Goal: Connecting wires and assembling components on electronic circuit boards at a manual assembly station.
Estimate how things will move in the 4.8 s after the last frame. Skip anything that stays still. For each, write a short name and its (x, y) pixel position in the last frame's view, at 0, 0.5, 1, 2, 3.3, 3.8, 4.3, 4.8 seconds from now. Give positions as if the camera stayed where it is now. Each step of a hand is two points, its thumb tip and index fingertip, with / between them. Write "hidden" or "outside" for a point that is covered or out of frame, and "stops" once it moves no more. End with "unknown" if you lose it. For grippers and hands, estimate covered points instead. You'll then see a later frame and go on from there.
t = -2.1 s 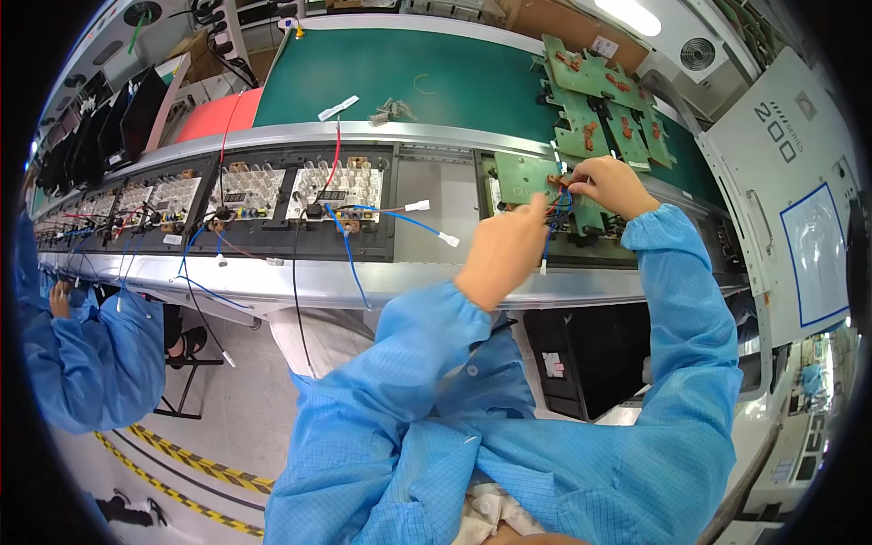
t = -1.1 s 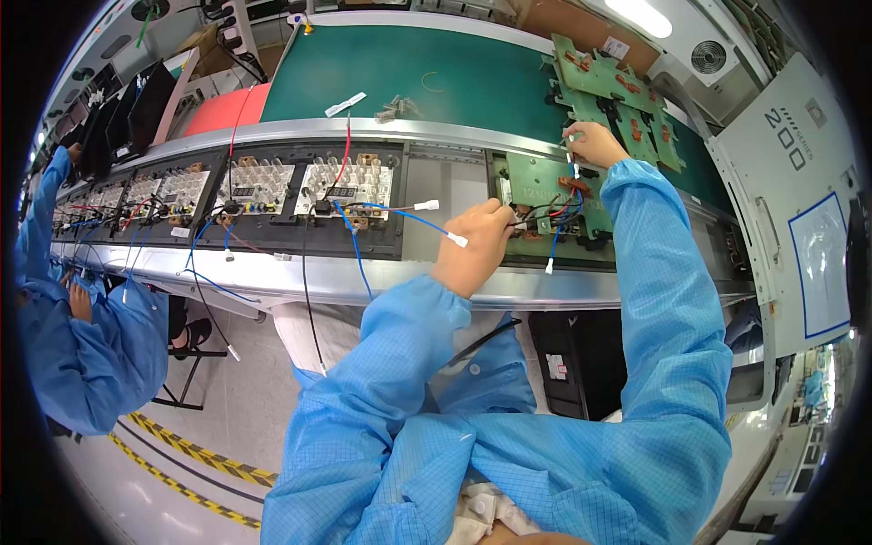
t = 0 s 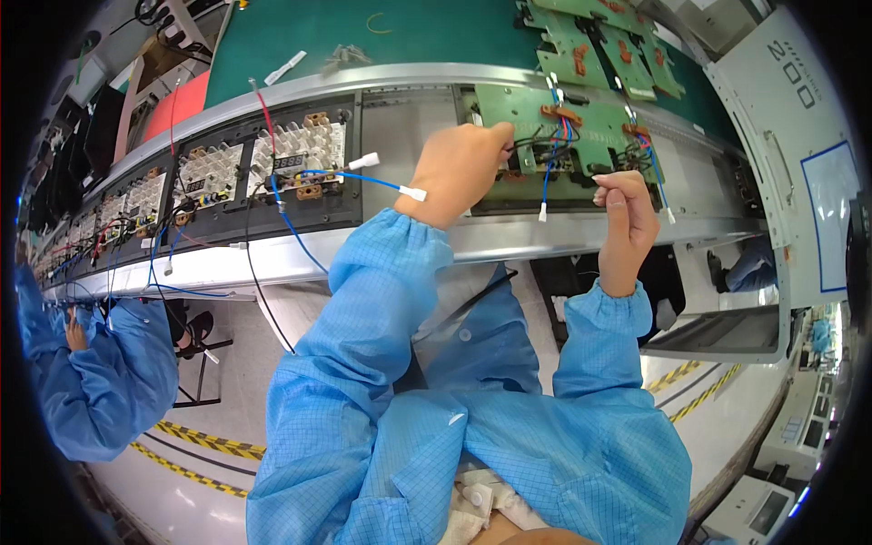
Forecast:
bundle of colored wires with white connectors: (560, 134) (555, 131) (559, 135) (580, 148) (578, 151) (581, 155) (583, 159) (583, 163)
left hand: (505, 154)/(499, 146) (507, 159)/(503, 149) (511, 153)/(505, 145) (464, 213)/(457, 211) unknown
right hand: (610, 189)/(595, 181) (574, 180)/(570, 168) (534, 148)/(533, 137) (543, 143)/(535, 140) (536, 143)/(527, 141) (531, 141)/(523, 141) (536, 155)/(526, 152) (534, 149)/(526, 145)

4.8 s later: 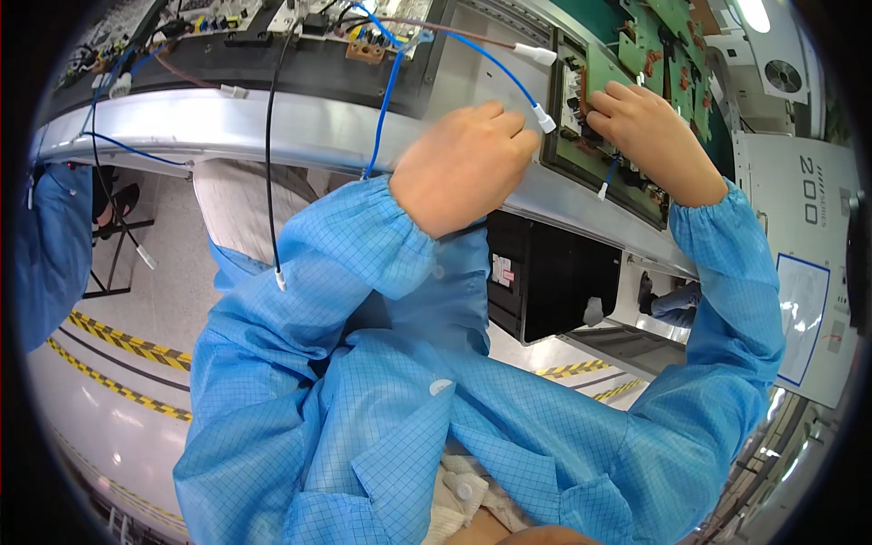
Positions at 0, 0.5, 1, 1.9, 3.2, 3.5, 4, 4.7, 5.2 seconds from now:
bundle of colored wires with white connectors: (617, 158) (619, 137) (619, 137) (619, 137) (619, 137) (675, 186) (663, 188) stops
bundle of colored wires with white connectors: hidden (675, 180) (675, 180) (684, 194) (693, 195) (694, 200) (696, 210) (696, 217) (693, 219)
left hand: (515, 162)/(512, 157) (549, 200)/(537, 173) (552, 214)/(562, 182) (533, 231)/(572, 189) (543, 229)/(579, 191) (539, 231)/(579, 191) (534, 234)/(578, 191) (529, 234)/(567, 187) (528, 232)/(565, 183)
right hand: (614, 132)/(609, 124) (577, 187)/(573, 149) (525, 174)/(521, 148) (700, 171)/(707, 164) (697, 162)/(696, 153) (677, 139)/(676, 137) (714, 173)/(711, 167) (691, 239)/(682, 248) (694, 227)/(684, 240)

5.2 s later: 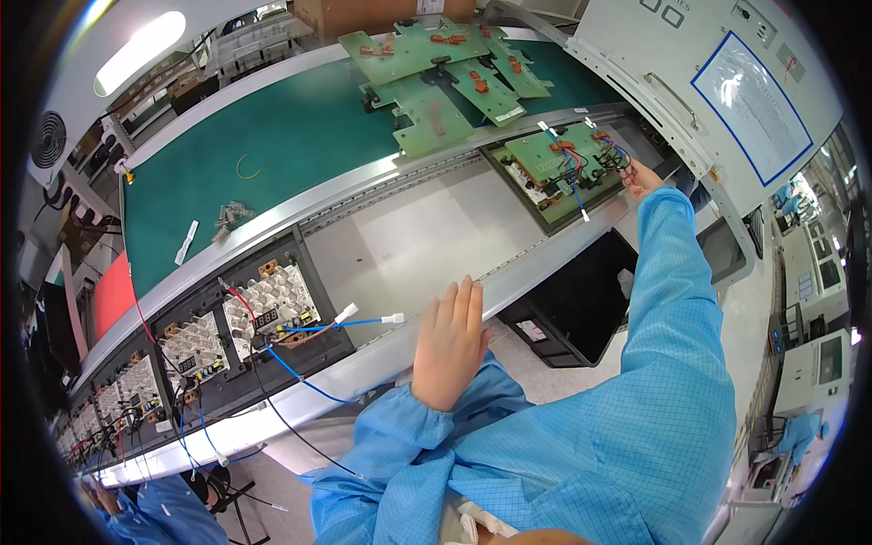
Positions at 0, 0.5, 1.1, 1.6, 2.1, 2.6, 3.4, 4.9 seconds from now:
green fixture plate with brown clamps: (425, 112) (425, 112) (425, 112) (425, 112) (425, 112) (425, 112) (425, 112) (440, 90)
left hand: (486, 331)/(474, 284) (484, 334)/(474, 286) (481, 335)/(469, 289) (478, 334)/(469, 289) (499, 315)/(483, 272) (423, 442)/(410, 411) (166, 435)/(144, 418) (176, 394)/(174, 381)
right hand: (623, 151)/(627, 169) (630, 158)/(622, 173) (589, 183)/(580, 195) (588, 171)/(581, 180) (605, 165)/(597, 168) (596, 199)/(594, 199) (423, 152)/(415, 163) (469, 110)/(459, 108)

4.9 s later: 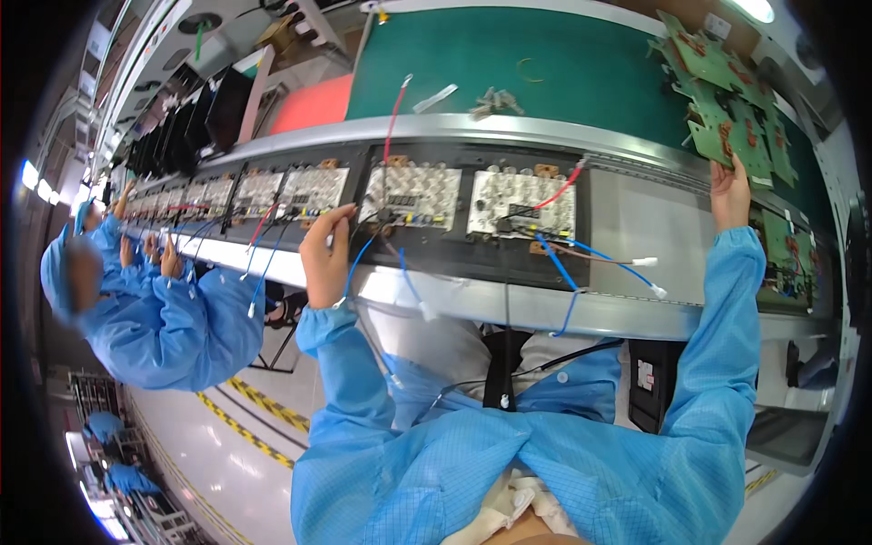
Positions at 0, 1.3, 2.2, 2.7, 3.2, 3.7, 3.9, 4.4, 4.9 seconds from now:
green fixture plate with brown clamps: (715, 120) (646, 96) (549, 78) (464, 160) (475, 167) (472, 175) stops
red wire with ring terminal: (391, 132) (383, 147) (341, 222) (323, 187) stops
left hand: (342, 219)/(347, 208) (384, 183)/(391, 159) (358, 213)/(371, 213) (316, 161)/(360, 178) (339, 141)/(357, 164) (337, 150)/(348, 158) (345, 154)/(356, 169) (354, 153)/(359, 174) (357, 157)/(354, 174)
right hand: (732, 154)/(724, 147) (727, 158)/(711, 146) (658, 115)/(639, 109) (608, 131)/(587, 129) (601, 137)/(581, 140) (596, 141)/(573, 143) (596, 145)/(573, 147) (594, 146)/(579, 151) (592, 151)/(575, 152)

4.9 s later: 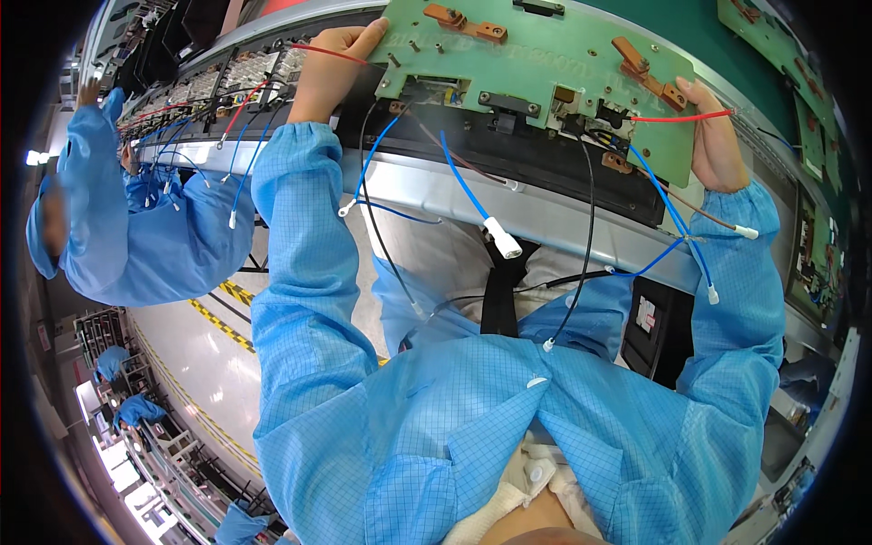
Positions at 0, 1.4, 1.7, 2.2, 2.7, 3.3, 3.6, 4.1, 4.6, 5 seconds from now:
green fixture plate with brown clamps: (534, 68) (541, 71) (534, 66) (528, 62) (512, 59) (506, 60) (513, 62) (507, 64) (523, 61) (520, 45)
left hand: (386, 23)/(378, 46) (398, 24)/(376, 30) outside outside outside (413, 4)/outside outside outside (439, 3)/outside outside
right hand: (683, 79)/(660, 72) (695, 72)/(686, 76) (641, 68)/(626, 39) (628, 67)/(614, 34) (634, 67)/(615, 32) (633, 65)/(616, 33) (638, 65)/(614, 31) (630, 67)/(616, 37) (625, 69)/(612, 36) (631, 75)/(607, 37)

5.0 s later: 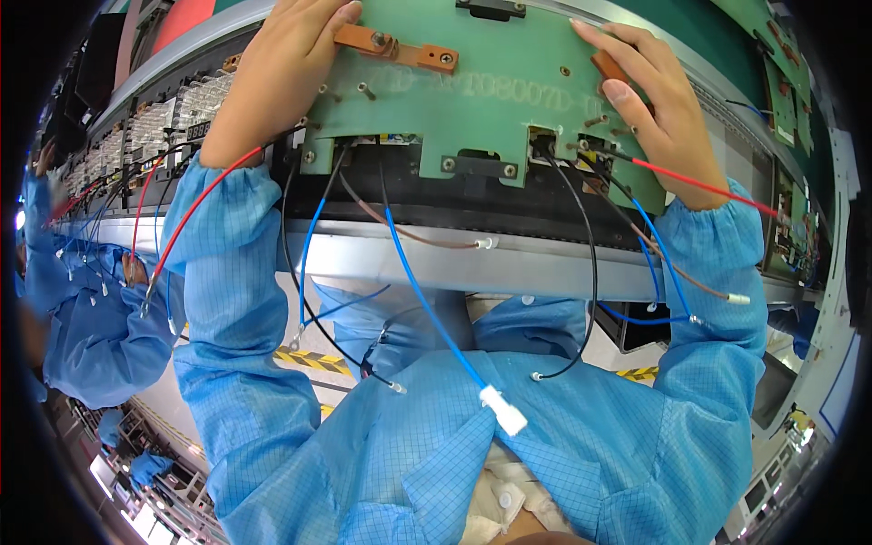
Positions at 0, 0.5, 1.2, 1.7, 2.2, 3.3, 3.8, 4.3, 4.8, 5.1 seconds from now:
green fixture plate with brown clamps: (484, 90) (496, 80) (479, 99) (491, 238) stops
bundle of colored wires with white connectors: (629, 199) (629, 199) (629, 199) (629, 199) (620, 227) (630, 245) (629, 175) (625, 123) (647, 79) (654, 97)
left hand: (357, 1)/outside (355, 11)/outside (353, 8)/outside (271, 267)/(236, 202) (280, 445)/(306, 459) (566, 244)/(555, 222) (612, 159)/(590, 146) (581, 113)/(575, 49) (692, 188)/(668, 133) (681, 172)/(644, 142)
right hand: (613, 82)/(581, 30) (603, 85)/(574, 30) (606, 77)/(580, 26) (654, 214)/(656, 180) (597, 231)/(604, 208) (576, 276)/(639, 160) (591, 167)/(614, 115) (569, 102)/(587, 97) (587, 73)/(593, 26) (588, 77)/(583, 61)

